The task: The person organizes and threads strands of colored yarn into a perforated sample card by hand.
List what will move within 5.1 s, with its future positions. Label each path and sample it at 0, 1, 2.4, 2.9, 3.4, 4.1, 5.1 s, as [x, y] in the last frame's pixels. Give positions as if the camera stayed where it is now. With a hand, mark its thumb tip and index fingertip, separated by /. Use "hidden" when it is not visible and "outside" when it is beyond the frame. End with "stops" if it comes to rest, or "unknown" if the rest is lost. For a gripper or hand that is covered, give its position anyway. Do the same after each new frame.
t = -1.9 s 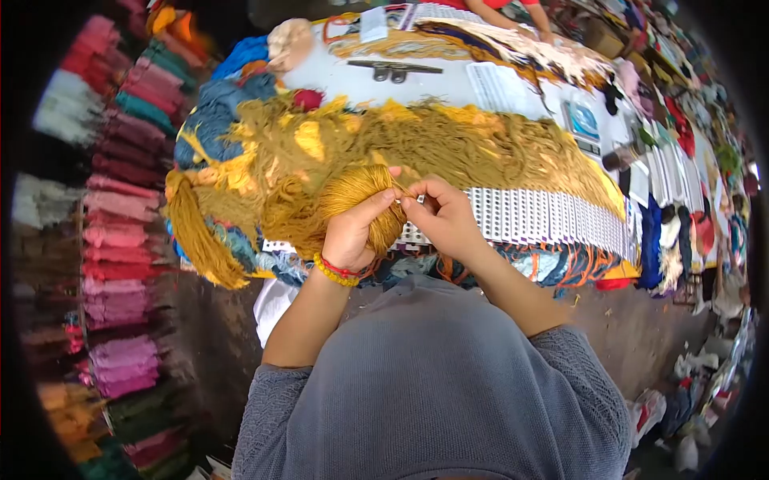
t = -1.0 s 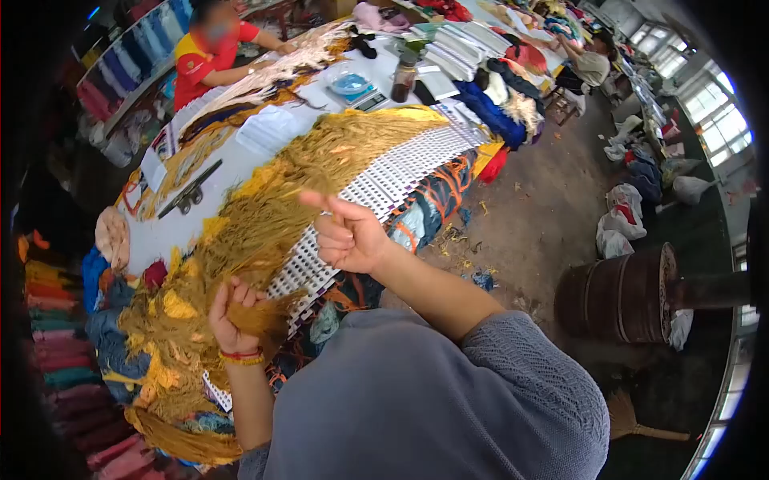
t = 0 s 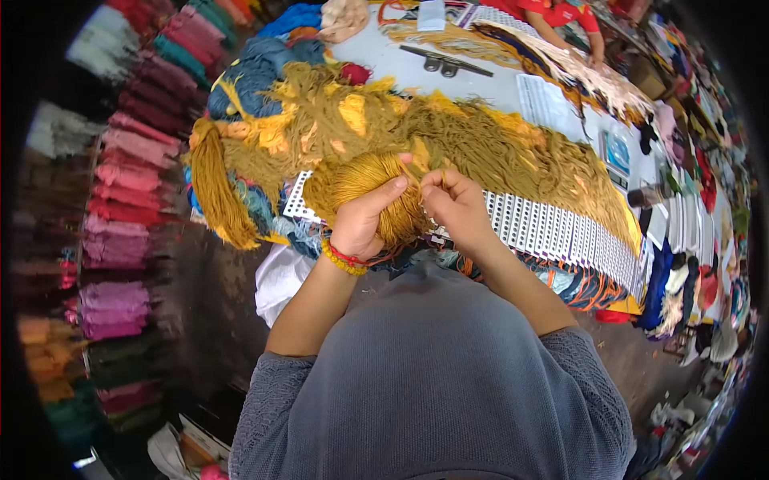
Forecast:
large mustard yarn skein: [367, 190] [360, 202] [387, 204] [380, 208] [368, 199] [377, 198] [378, 194]
left hand: [398, 178]/[408, 158] [373, 183]/[389, 183] [435, 195]/[439, 209] [429, 193]/[439, 209] [384, 185]/[406, 182] [404, 188]/[415, 177] [407, 189]/[405, 169]
right hand: [424, 189]/[421, 193] [408, 188]/[405, 190] [468, 200]/[449, 208] [455, 198]/[442, 208] [449, 182]/[445, 192] [424, 196]/[422, 194] [427, 192]/[424, 195]

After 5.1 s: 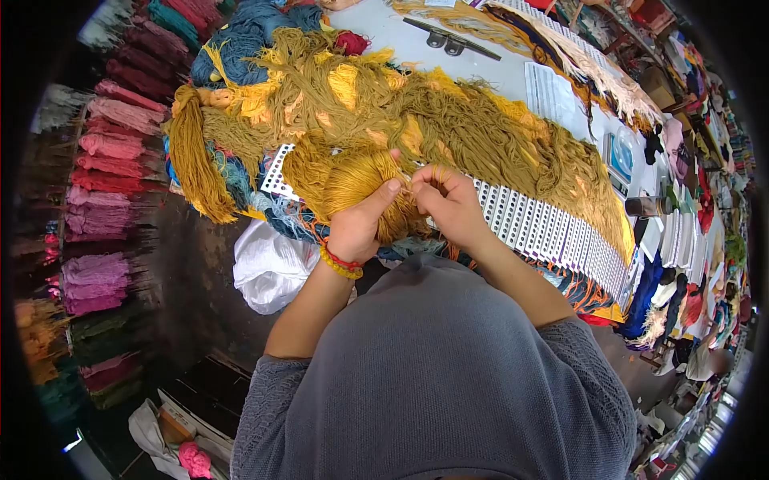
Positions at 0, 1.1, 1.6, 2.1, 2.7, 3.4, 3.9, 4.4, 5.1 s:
large mustard yarn skein: [358, 182] [360, 181] [360, 181] [360, 186] [331, 193] [298, 155] [207, 155] [182, 164] [182, 146]
thin bunch of mustard yarn strands: hidden hidden hidden hidden hidden [356, 135] [474, 146] [567, 211] [653, 168]
left hand: [392, 180]/[393, 156] [390, 179]/[398, 167] [394, 184]/[395, 158] [387, 187]/[403, 174] [337, 181]/[353, 177] [288, 136]/[311, 124] [103, 131]/[105, 134] [76, 120]/[83, 116] [129, 87]/[139, 82]
right hand: [415, 184]/[411, 188] [410, 186]/[406, 187] [413, 192]/[409, 193] [421, 190]/[416, 187] [435, 196]/[442, 192] [379, 135]/[389, 133] [584, 157]/[578, 160] [722, 258]/[716, 269] unknown

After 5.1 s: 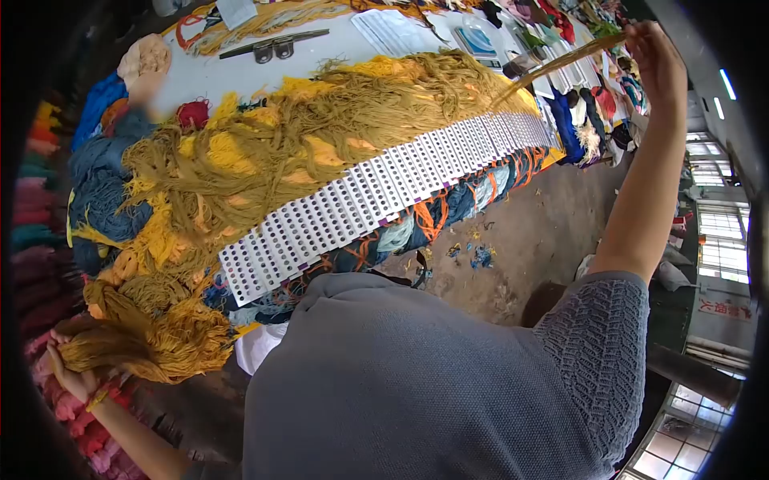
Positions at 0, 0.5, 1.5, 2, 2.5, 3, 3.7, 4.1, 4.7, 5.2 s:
large mustard yarn skein: [144, 342] [122, 361] [178, 320] [177, 312] [179, 313] [183, 311] [181, 311] [174, 309] [173, 310] [131, 332]
thin bunch of mustard yarn strands: [559, 62] [459, 88] [276, 204] [274, 212] [272, 212] [277, 212] [274, 214] [257, 222] [192, 270] [156, 277]
white perforated sample card: [236, 276] [236, 276] [236, 276] [231, 278] [230, 277] [233, 277] [232, 278] [223, 286] stops
left hand: [53, 344]/[54, 329] [51, 378]/[52, 376] [208, 274]/[211, 278] [220, 258]/[228, 267] [220, 259]/[226, 260] [223, 255]/[231, 257] [217, 260]/[224, 263] [209, 262]/[219, 254] [144, 289]/[147, 287] [78, 281]/[86, 285]
right hand: [653, 30]/[639, 23] [592, 16]/[593, 19] [242, 231]/[246, 230] [221, 256]/[223, 251] [227, 256]/[224, 250] [224, 253]/[225, 247] [230, 255]/[232, 245] [218, 269]/[219, 262] [221, 268]/[226, 249] [214, 267]/[219, 245]

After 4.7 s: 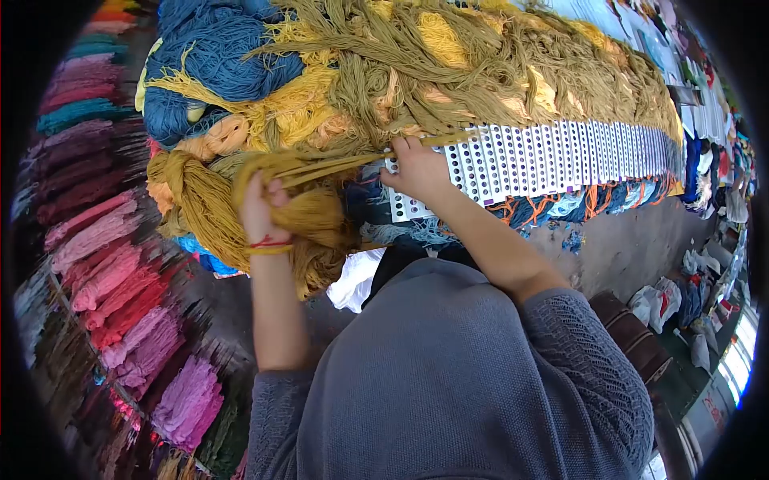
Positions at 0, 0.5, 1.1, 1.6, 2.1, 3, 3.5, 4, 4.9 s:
large mustard yarn skein: [300, 210] [228, 235] [359, 274] [367, 260] [357, 256] [366, 248] [367, 240] [376, 284] [364, 253]
thin bunch of mustard yarn strands: [348, 162] [302, 161] hidden hidden hidden hidden hidden hidden hidden
left hand: [259, 172]/[266, 171] [146, 150]/[161, 157] [326, 201]/[387, 212] [350, 220]/[406, 170] [394, 243]/[392, 180] [409, 244]/[406, 185] [415, 241]/[414, 191] [364, 230]/[412, 221] [406, 248]/[399, 188]
right hand: [386, 171]/[400, 149] [386, 167]/[397, 143] [399, 160]/[400, 147] [409, 223]/[407, 208] [416, 238]/[411, 230] [426, 243]/[425, 236] [424, 239]/[426, 230] [496, 285]/[437, 263] [432, 254]/[429, 252]

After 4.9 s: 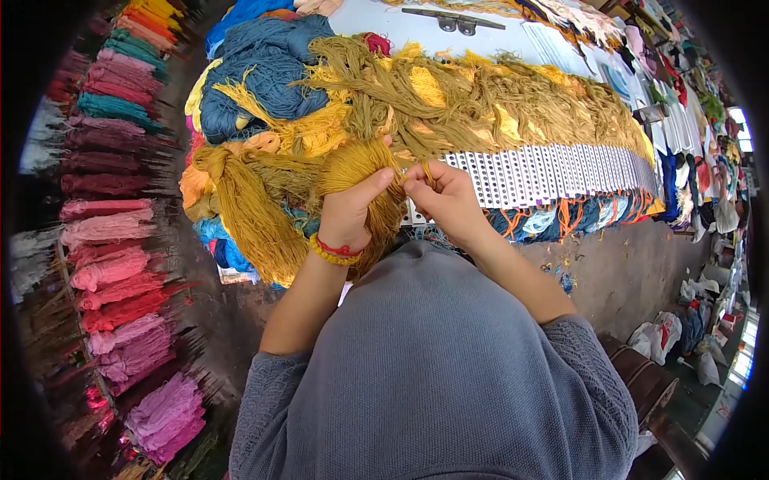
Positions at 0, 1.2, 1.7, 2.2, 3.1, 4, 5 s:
large mustard yarn skein: [363, 180] [369, 181] [379, 188] [343, 206] [209, 212] [283, 160] [284, 176]
thin bunch of mustard yarn strands: hidden hidden hidden [457, 147] [436, 138] [483, 176] [465, 177]
left hand: [389, 171]/[386, 142] [394, 165]/[401, 152] [379, 161]/[395, 161] [292, 153]/[294, 161] [68, 158]/[78, 156] [338, 132]/[344, 134] [370, 176]/[369, 180]
right hand: [407, 182]/[405, 184] [408, 177]/[406, 179] [423, 175]/[421, 175] [511, 118]/[509, 122] [702, 195]/[697, 196] [462, 180]/[470, 177] [393, 182]/[401, 177]

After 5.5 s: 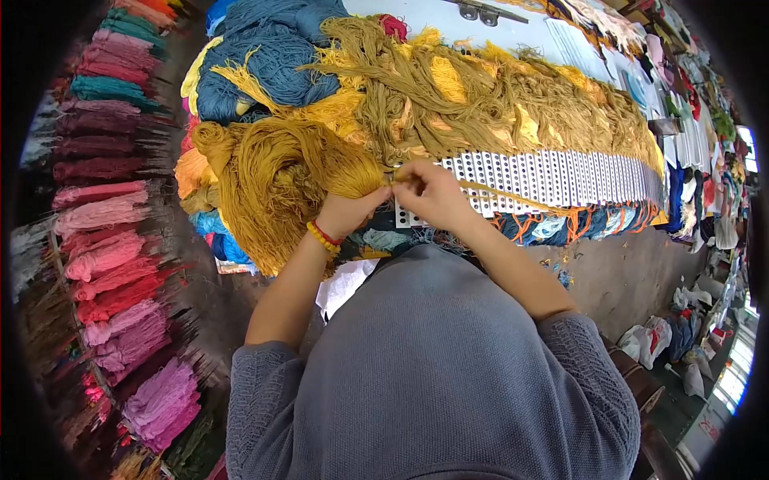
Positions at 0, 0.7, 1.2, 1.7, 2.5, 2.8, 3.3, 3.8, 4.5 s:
large mustard yarn skein: [288, 178] [288, 186] [246, 179] [258, 171] [295, 162] [298, 154] [293, 166] [294, 165] [291, 171]
thin bunch of mustard yarn strands: [487, 188] [429, 168] [599, 183] [573, 180] [502, 176] [503, 175] [502, 176] [500, 175] [494, 176]
left hand: [387, 190]/[384, 191] [282, 142]/[289, 142] [109, 144]/[113, 148] [175, 113]/[181, 99] [408, 170]/[408, 181] [356, 133]/[365, 138] [411, 170]/[409, 176] [414, 166]/[415, 175] [395, 172]/[391, 190]
right hand: [402, 190]/[404, 183] [457, 175]/[461, 172] [661, 200]/[665, 203] [692, 185]/[689, 183] [421, 149]/[422, 147] [427, 156]/[428, 157] [417, 168]/[422, 169] [420, 172]/[424, 168] [418, 173]/[426, 164]

